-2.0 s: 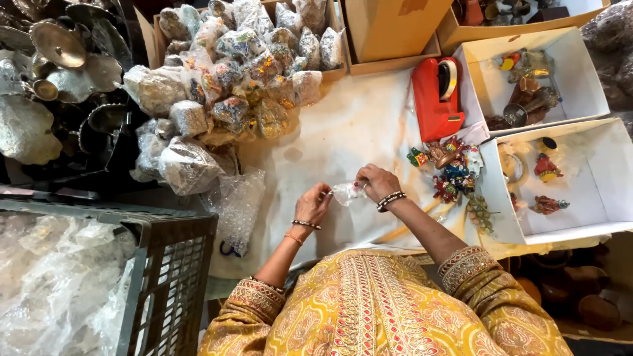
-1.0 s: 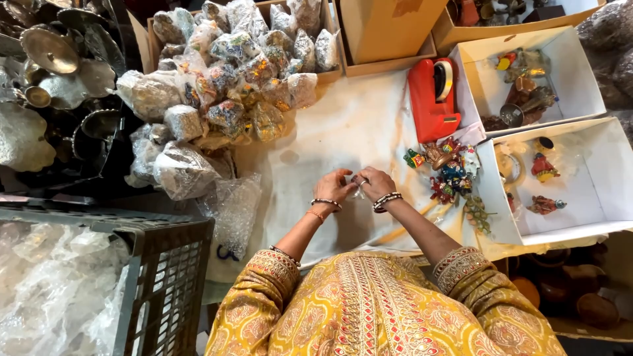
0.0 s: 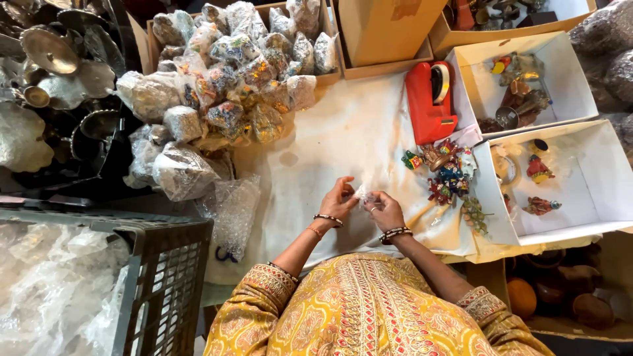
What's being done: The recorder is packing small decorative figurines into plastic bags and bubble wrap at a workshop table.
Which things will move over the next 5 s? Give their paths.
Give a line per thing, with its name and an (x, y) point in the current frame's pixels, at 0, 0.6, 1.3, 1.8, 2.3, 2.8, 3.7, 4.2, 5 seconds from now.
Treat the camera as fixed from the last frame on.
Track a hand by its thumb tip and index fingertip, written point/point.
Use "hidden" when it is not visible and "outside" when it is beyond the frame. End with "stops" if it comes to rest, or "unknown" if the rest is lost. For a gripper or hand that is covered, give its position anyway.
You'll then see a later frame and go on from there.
small white and pink figurine in clear plastic: (360, 196) (352, 191) (345, 196) (338, 198) (339, 204) (340, 204) (343, 197) (349, 213) (355, 222)
left hand: (357, 199)/(352, 178) (350, 201)/(352, 190) (347, 201)/(348, 188) (341, 199)/(341, 195) (336, 203)/(341, 194) (334, 197)/(341, 191) (349, 204)/(347, 193) (357, 222)/(352, 206) (359, 230)/(358, 214)
right hand: (367, 204)/(367, 196) (367, 199)/(366, 186) (350, 200)/(347, 193) (343, 215)/(342, 196) (344, 210)/(342, 198) (344, 215)/(345, 196) (361, 197)/(361, 185) (358, 200)/(358, 200) (362, 208)/(359, 206)

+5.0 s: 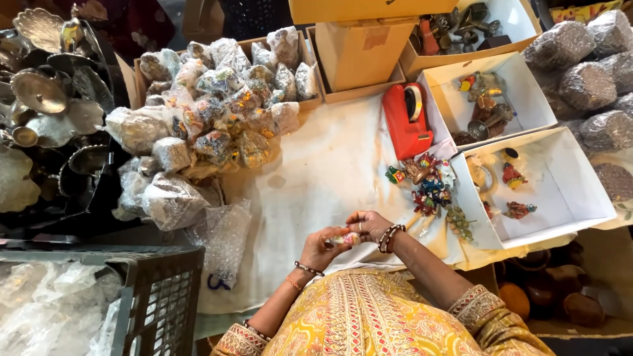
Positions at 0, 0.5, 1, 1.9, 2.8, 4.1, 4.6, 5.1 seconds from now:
small white and pink figurine in clear plastic: (345, 239) (317, 213) (316, 216) (316, 214) (320, 215) (344, 226) (347, 227) (348, 209)
left hand: (348, 247)/(347, 231) (317, 218)/(316, 208) (317, 221)/(316, 211) (315, 218)/(314, 209) (316, 215)/(313, 208) (344, 227)/(342, 220) (349, 232)/(344, 220) (342, 215)/(342, 206)
right hand: (351, 226)/(348, 223) (373, 214)/(371, 215) (374, 210)/(372, 213) (372, 215)/(370, 214) (371, 218)/(368, 220) (354, 228)/(347, 212) (354, 230)/(347, 218) (362, 208)/(355, 189)

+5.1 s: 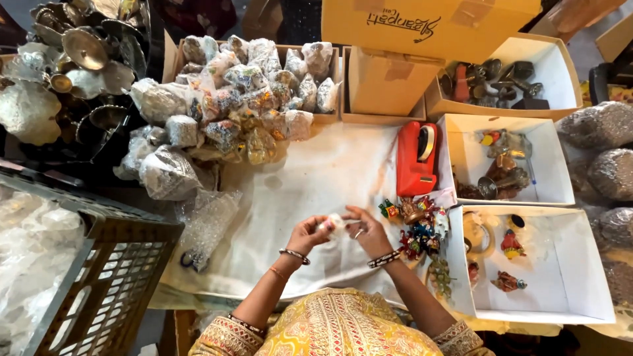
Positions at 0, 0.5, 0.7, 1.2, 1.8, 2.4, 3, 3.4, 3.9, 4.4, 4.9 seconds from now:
small white and pink figurine in clear plastic: (333, 223) (317, 212) (309, 221) (323, 223) (287, 183) (254, 132) stops
clear plastic wrapping sheet: (209, 225) (209, 225) (209, 225) (209, 225) (209, 225) (209, 225) (209, 225) (209, 225) (209, 225) (215, 215) (234, 208)
clear plastic wrapping sheet: hidden hidden hidden hidden hidden hidden hidden hidden hidden (209, 220) (228, 211)
left hand: (328, 228)/(331, 220) (309, 213)/(313, 208) (302, 220)/(305, 218) (323, 232)/(322, 220) (280, 184)/(282, 182) (250, 126)/(249, 132) (244, 129)/(239, 140) (252, 145)/(248, 151) (288, 238)/(285, 239) (216, 232)/(196, 228) (247, 227)/(244, 227)
right hand: (348, 227)/(347, 207) (387, 211)/(382, 208) (402, 207)/(398, 203) (349, 224)/(348, 216) (344, 223)/(345, 221) (344, 220)/(347, 217) stops

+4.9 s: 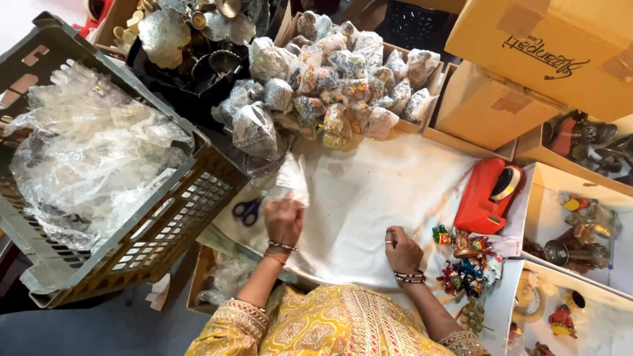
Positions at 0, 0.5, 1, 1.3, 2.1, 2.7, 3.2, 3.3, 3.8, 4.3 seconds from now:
clear plastic wrapping sheet: (292, 182) (303, 186) (307, 187) (308, 189) (323, 201) (356, 225) (358, 225) (358, 225) (358, 225) (371, 226)
clear plastic wrapping sheet: (289, 182) (299, 186) (301, 187) (300, 189) (289, 176) (294, 175) (285, 175) (281, 174) (290, 176) (290, 176)
left hand: (297, 204)/(295, 203) (325, 212)/(311, 195) (323, 208)/(317, 203) (323, 209)/(321, 205) (298, 191)/(295, 190) (300, 196)/(287, 186) (301, 192)/(289, 174) (296, 191)/(282, 174) (315, 204)/(317, 191) (358, 247)/(366, 225)
right hand: (388, 234)/(390, 229) (355, 222)/(356, 218) (328, 218)/(328, 214) (325, 217)/(329, 213) (343, 230)/(344, 236) (391, 248)/(389, 252) (390, 247)/(388, 251) (391, 247)/(389, 252) (394, 245)/(391, 248) (402, 247)/(400, 247)

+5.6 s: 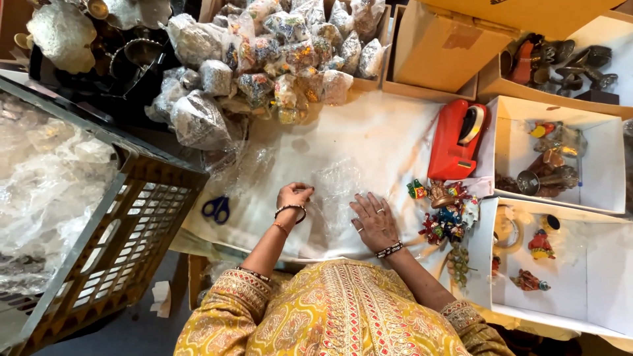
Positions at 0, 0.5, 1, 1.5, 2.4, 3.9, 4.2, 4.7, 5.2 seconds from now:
copper-coloured figurine: (440, 195) (440, 195) (440, 195) (443, 198) (355, 192) (342, 193) (348, 191) (354, 190) (353, 190)
left hand: (311, 189)/(303, 186) (310, 191)/(309, 186) (331, 214)/(332, 196) (335, 223)/(337, 199) (335, 222)/(323, 188) stops
right hand: (354, 221)/(352, 204) (354, 222)/(351, 204) (356, 221)/(356, 204) (418, 207)/(432, 189) (356, 206)/(361, 194) (341, 210)/(350, 190) (348, 207)/(358, 187) (354, 206)/(364, 188) (355, 205)/(364, 188)

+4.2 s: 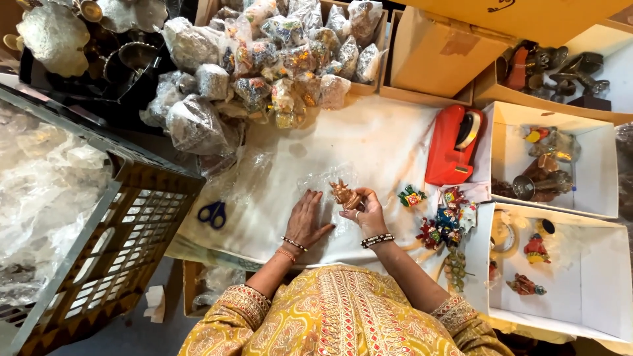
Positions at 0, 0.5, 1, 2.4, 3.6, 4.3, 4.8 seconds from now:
left hand: (332, 225)/(318, 191) (332, 226)/(320, 193) (332, 225)/(320, 193) (332, 225)/(323, 196) (327, 225)/(327, 205) stops
right hand: (346, 212)/(355, 191) (351, 211)/(361, 192) (353, 210)/(361, 192) (369, 197)/(353, 208) (340, 214)/(349, 204) stops

